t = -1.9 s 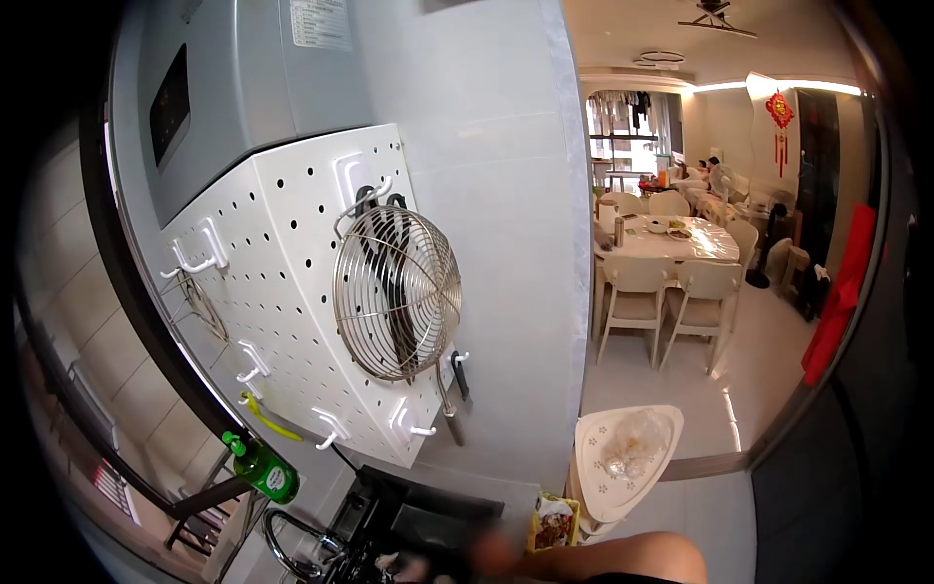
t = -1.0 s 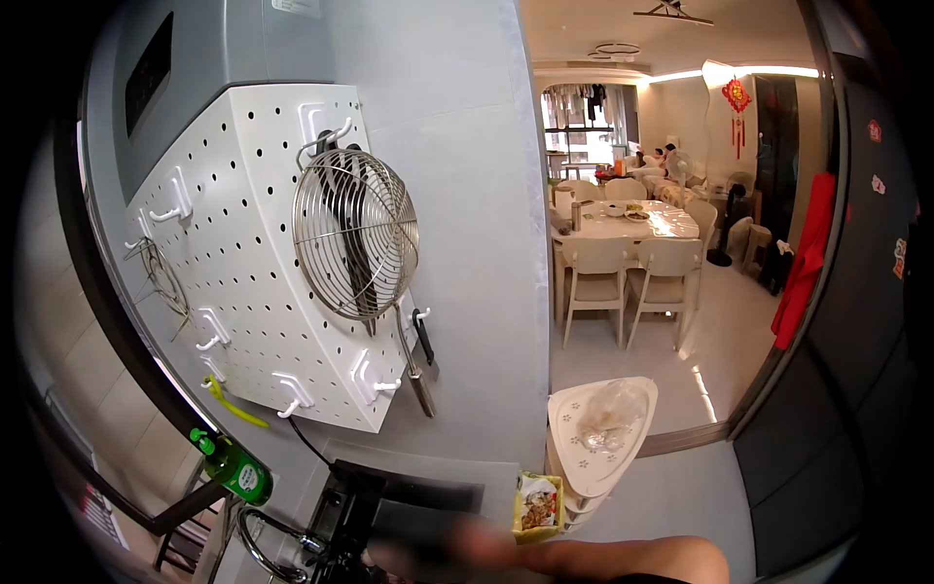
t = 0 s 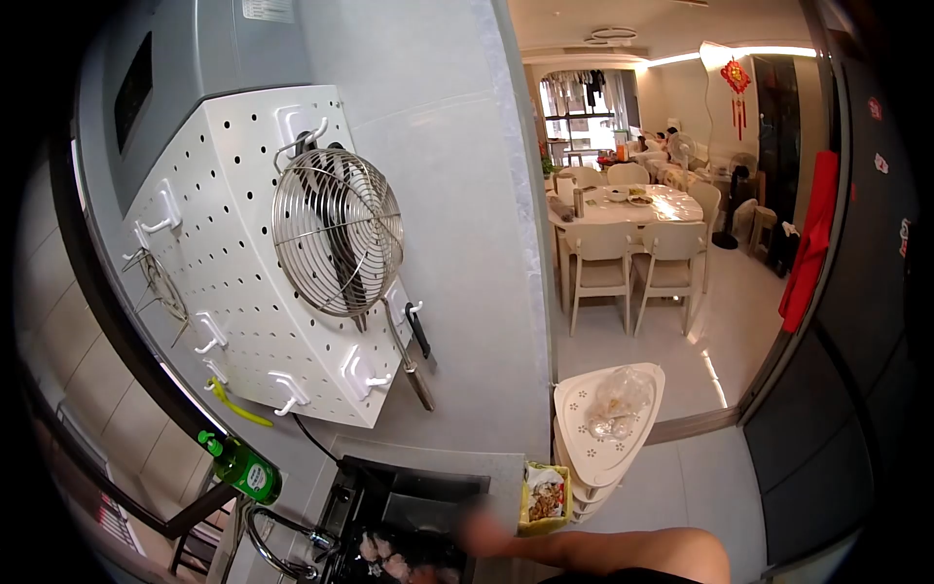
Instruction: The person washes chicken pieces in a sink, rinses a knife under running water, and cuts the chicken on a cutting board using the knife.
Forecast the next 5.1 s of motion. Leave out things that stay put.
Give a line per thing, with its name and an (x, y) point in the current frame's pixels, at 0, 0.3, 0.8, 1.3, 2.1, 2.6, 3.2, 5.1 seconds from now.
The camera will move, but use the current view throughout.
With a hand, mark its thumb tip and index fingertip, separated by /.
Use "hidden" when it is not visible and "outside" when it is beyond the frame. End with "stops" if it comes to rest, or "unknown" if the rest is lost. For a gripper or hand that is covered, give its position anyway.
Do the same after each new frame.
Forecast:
left hand: (445, 565)/(436, 555) (440, 563)/(431, 552) (422, 559)/(412, 549) (420, 559)/(411, 548) (429, 567)/(419, 554) (409, 568)/(397, 554) (417, 575)/(406, 561) (412, 552)/(401, 548)

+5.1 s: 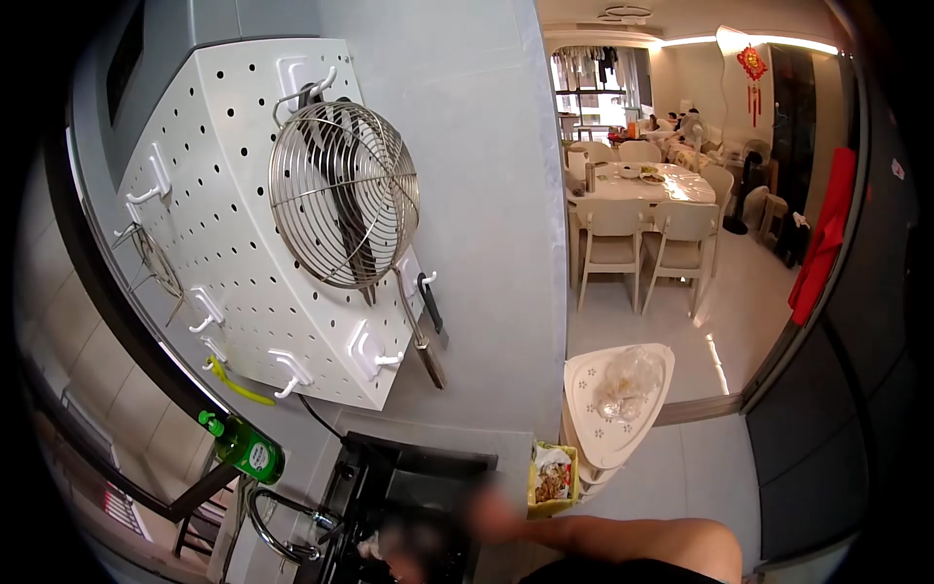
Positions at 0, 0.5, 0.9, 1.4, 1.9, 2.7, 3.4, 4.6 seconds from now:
left hand: (416, 533)/(405, 529) (417, 527)/(406, 524) (397, 532)/(390, 524) (415, 545)/(403, 536) (424, 549)/(410, 540) (433, 542)/(416, 532) (417, 545)/(396, 535) (428, 550)/(407, 535)

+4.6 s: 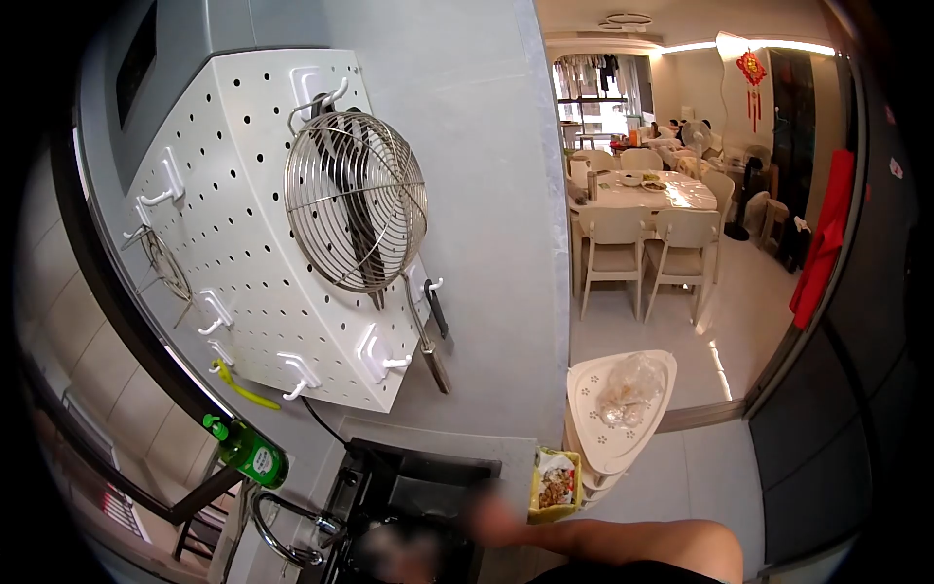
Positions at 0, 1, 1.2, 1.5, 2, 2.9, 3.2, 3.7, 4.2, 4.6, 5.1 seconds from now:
left hand: (431, 555)/(410, 541) (449, 550)/(430, 542) (448, 552)/(428, 544) (444, 555)/(423, 545) (432, 552)/(410, 537) (436, 548)/(415, 531) (416, 549)/(395, 531) (442, 553)/(422, 540) (439, 555)/(420, 546) (453, 547)/(439, 543) (427, 549)/(416, 546)

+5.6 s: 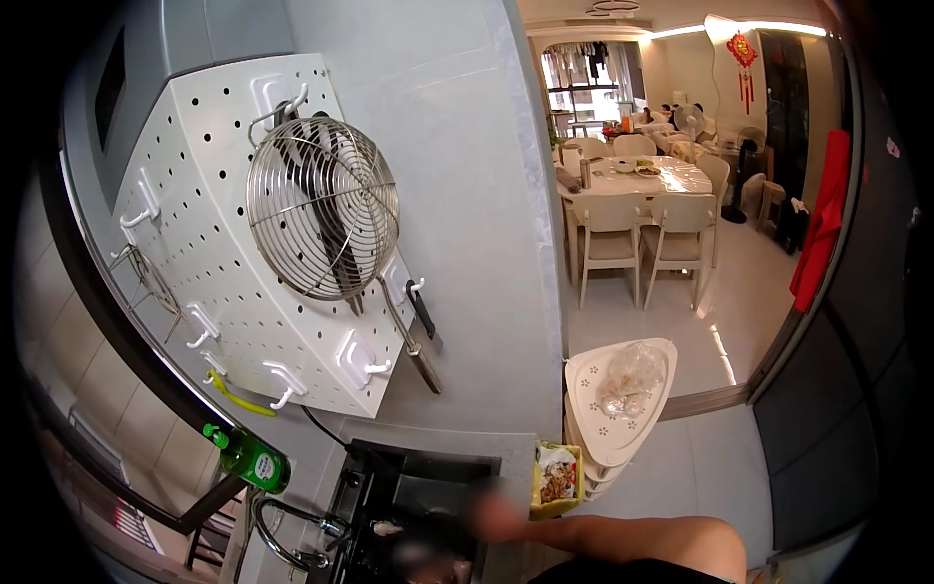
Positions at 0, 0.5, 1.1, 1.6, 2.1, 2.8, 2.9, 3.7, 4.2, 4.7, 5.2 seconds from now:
left hand: (434, 547)/(425, 545) (446, 549)/(438, 548) (433, 560)/(426, 559) outside outside outside (338, 583)/(355, 570) (350, 566)/(346, 567) outside outside unknown
right hand: (477, 524)/(482, 519) (477, 524)/(482, 519) (477, 525)/(481, 519) (473, 520)/(475, 514) (468, 525)/(465, 521) (336, 552)/(324, 547) (335, 552)/(326, 549) (334, 567)/(342, 582) (330, 557)/(331, 561) (416, 580)/(404, 579) outside

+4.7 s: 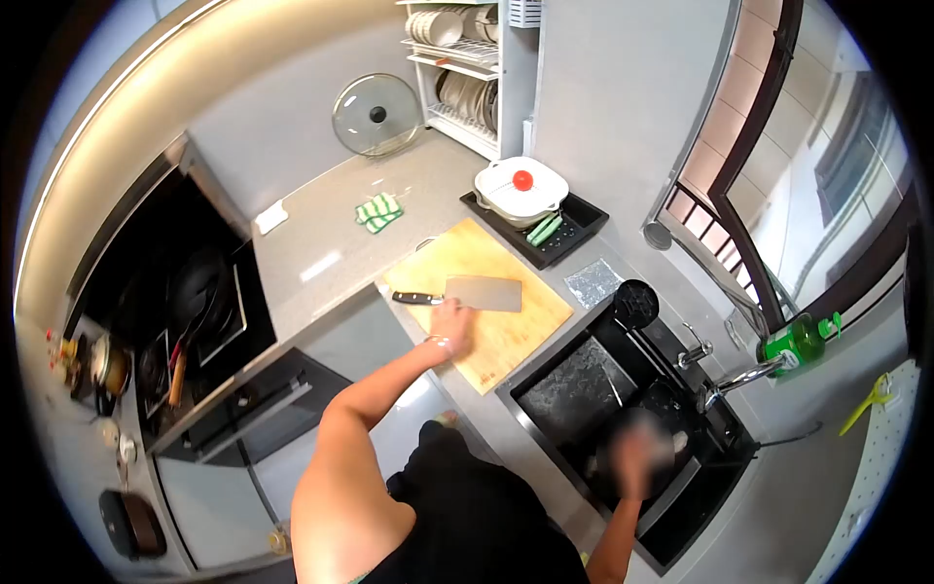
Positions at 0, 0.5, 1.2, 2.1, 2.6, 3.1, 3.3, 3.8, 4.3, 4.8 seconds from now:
steel cleaver with riveted black handle: (474, 295) (476, 297) (468, 270) (490, 285) (487, 286) (408, 236) (403, 219) stops
raw chicken piece: (598, 462) (598, 462) (598, 462) (599, 462) (635, 467) (498, 314) (484, 301) stops
left hand: (469, 335)/(470, 315) (428, 303)/(426, 288) (424, 285)/(420, 274) (452, 306)/(456, 289) (444, 302)/(443, 290) (373, 258)/(370, 246) (373, 241)/(368, 232) (383, 234)/(379, 224) stops
right hand: (623, 442)/(630, 433) (562, 389)/(558, 391) (560, 405)/(556, 403) (610, 458)/(608, 453) (630, 467)/(640, 464) (491, 313)/(493, 299) (503, 291)/(509, 280) (493, 113)/(502, 101) (561, 76)/(553, 75) (550, 56)/(559, 57)

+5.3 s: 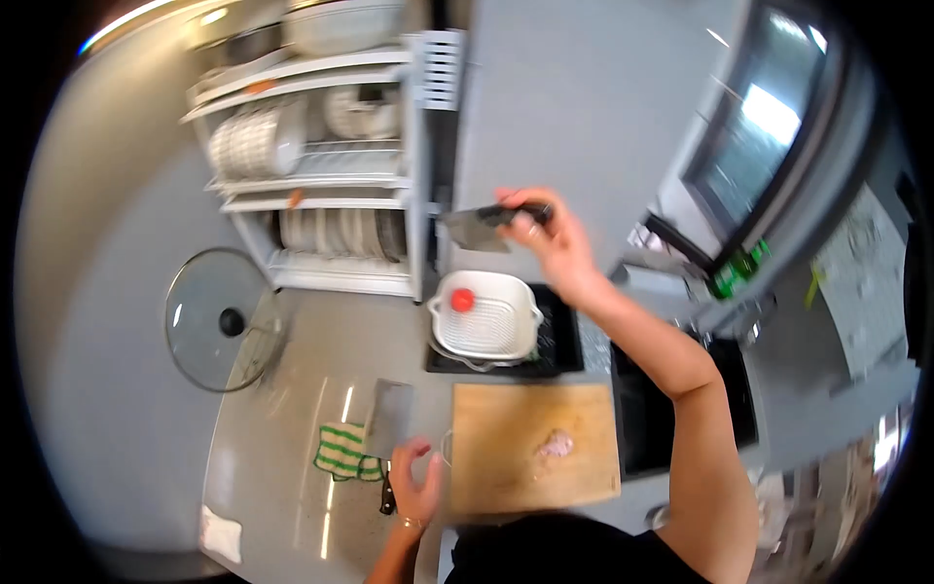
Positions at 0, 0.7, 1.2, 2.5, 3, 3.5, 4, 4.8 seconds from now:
dark cleaver with a hole in the blade: (479, 229) (709, 407) (688, 401) (707, 387) (715, 389) (714, 382) (700, 385) (701, 388)
chrome gooseneck faucet: (747, 317) (747, 317) (747, 317) (734, 324) stops
left hand: (437, 458)/(426, 444) (701, 434)/(698, 438) (677, 433)/(673, 422) (698, 403)/(695, 407) (702, 404)/(700, 409) (703, 399)/(702, 403) (688, 402)/(687, 408) (690, 404)/(691, 410)
right hand: (516, 222)/(511, 207) (713, 474)/(708, 462) (724, 375)/(725, 365) (710, 351)/(711, 347) (704, 355)/(703, 350) (707, 357)/(703, 351) (714, 407)/(724, 397) (728, 410)/(731, 403)

